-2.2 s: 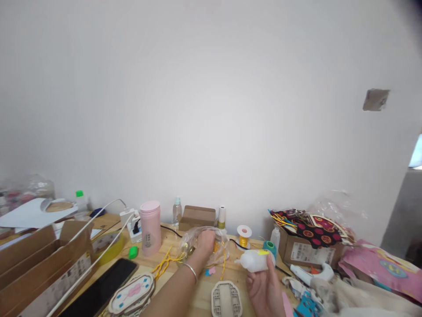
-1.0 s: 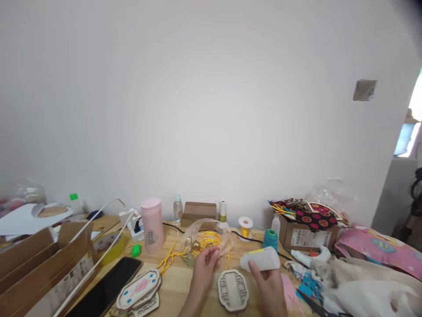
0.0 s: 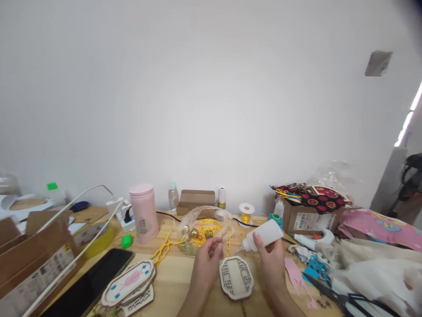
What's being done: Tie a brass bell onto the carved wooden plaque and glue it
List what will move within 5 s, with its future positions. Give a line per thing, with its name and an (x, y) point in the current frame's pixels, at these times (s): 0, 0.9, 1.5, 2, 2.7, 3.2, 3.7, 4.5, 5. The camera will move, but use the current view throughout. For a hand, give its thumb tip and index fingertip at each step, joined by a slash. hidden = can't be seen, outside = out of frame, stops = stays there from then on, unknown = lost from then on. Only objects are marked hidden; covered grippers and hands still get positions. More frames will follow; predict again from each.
white plastic glue bottle: (264, 235) (261, 237) (261, 246) (265, 233) (250, 237) (247, 238) stops
left hand: (223, 244)/(223, 241) (227, 241)/(227, 238) (230, 247)/(230, 246) (229, 247)/(228, 244) (231, 252)/(231, 250) stops
right hand: (256, 231)/(263, 228) (253, 234)/(261, 227) (255, 238)/(255, 238) (255, 231)/(264, 223) (241, 240)/(246, 232) (238, 243)/(242, 234) stops

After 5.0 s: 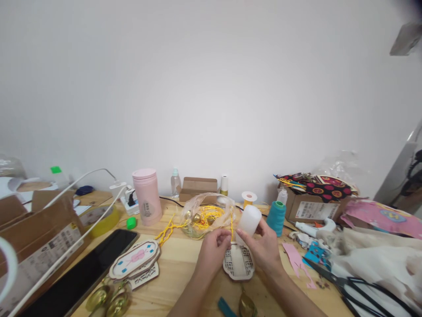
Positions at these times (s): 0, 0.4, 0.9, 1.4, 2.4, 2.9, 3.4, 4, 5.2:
white plastic glue bottle: (248, 223) (247, 224) (245, 224) (247, 224) (247, 222) (247, 222) (265, 217) (267, 217) (269, 218)
left hand: (232, 236)/(233, 235) (232, 237)/(234, 236) (232, 237)/(234, 237) (232, 237)/(234, 237) (233, 236)/(234, 237) (232, 235)/(233, 237) (238, 244)/(239, 238) (234, 245)/(237, 237) (241, 275)/(240, 244)
right hand: (239, 228)/(245, 220) (239, 230)/(244, 223) (238, 232)/(243, 224) (239, 231)/(243, 223) (239, 229)/(244, 223) (239, 230)/(244, 221) (256, 218)/(262, 210) (259, 216)/(264, 209) (262, 214)/(267, 208)

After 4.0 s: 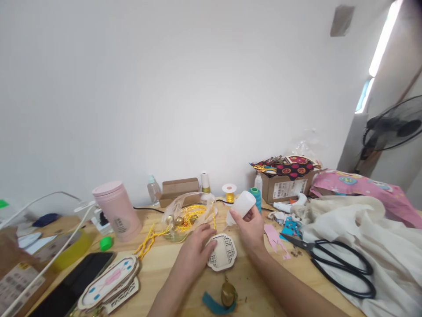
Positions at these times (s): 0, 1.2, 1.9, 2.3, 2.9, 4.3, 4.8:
white plastic glue bottle: (241, 207) (243, 207) (244, 208) (243, 207) (242, 208) (223, 217) (228, 213)
left hand: (214, 241)/(218, 232) (223, 267)/(221, 238) (209, 239)/(212, 229) (218, 248)/(223, 240) (219, 252)/(223, 236) (212, 246)/(213, 249) (212, 246)/(213, 249)
right hand: (232, 208)/(239, 199) (236, 205)/(242, 198) (236, 205)/(242, 199) (235, 206)/(241, 201) (235, 206)/(241, 199) (215, 227)/(221, 215) (218, 223)/(224, 212)

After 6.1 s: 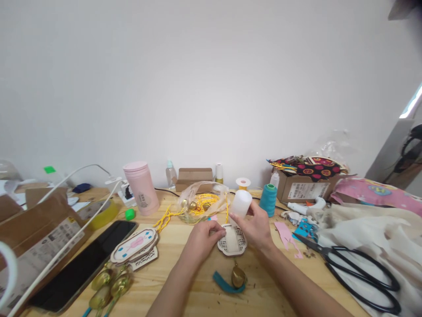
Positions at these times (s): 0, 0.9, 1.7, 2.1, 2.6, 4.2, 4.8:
white plastic glue bottle: (241, 205) (253, 200) (255, 199) (255, 198) (262, 198) (254, 211) (252, 212)
left hand: (225, 231)/(226, 234) (234, 226)/(239, 227) (233, 231)/(239, 228) (233, 233)/(239, 225) (206, 207)/(203, 204) unknown
right hand: (231, 214)/(237, 206) (243, 204)/(250, 195) (245, 201)/(252, 193) (245, 201)/(252, 192) (257, 195)/(257, 192) (259, 204)/(252, 208) (259, 205)/(251, 208)

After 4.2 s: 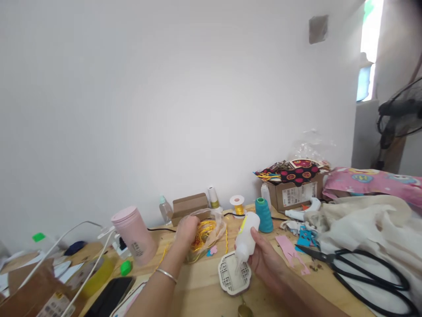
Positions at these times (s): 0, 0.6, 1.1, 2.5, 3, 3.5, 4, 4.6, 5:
white plastic glue bottle: (247, 236) (245, 237) (246, 235) (246, 237) (244, 237) (241, 240) stops
right hand: (249, 227)/(245, 232) (249, 228)/(244, 232) (248, 227)/(245, 232) (237, 246)/(242, 232) (235, 247)/(240, 235) (232, 251)/(237, 238) stops

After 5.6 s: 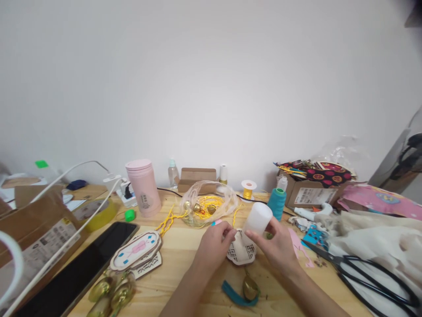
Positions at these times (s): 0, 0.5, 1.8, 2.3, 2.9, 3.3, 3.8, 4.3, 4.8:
white plastic glue bottle: (256, 221) (271, 215) (273, 215) (274, 214) (276, 213) (268, 217) stops
left hand: (234, 229)/(235, 240) (241, 240)/(243, 241) (238, 259)/(243, 244) (241, 259)/(243, 247) (229, 222)/(233, 224) (205, 204)/(206, 208) (203, 197)/(206, 197) (200, 197)/(196, 195) (202, 197)/(200, 194)
right hand: (247, 229)/(252, 219) (260, 217)/(266, 210) (261, 218)/(267, 210) (262, 217)/(268, 210) (265, 215)/(271, 209) (268, 212)/(263, 212) (267, 211)/(263, 213) stops

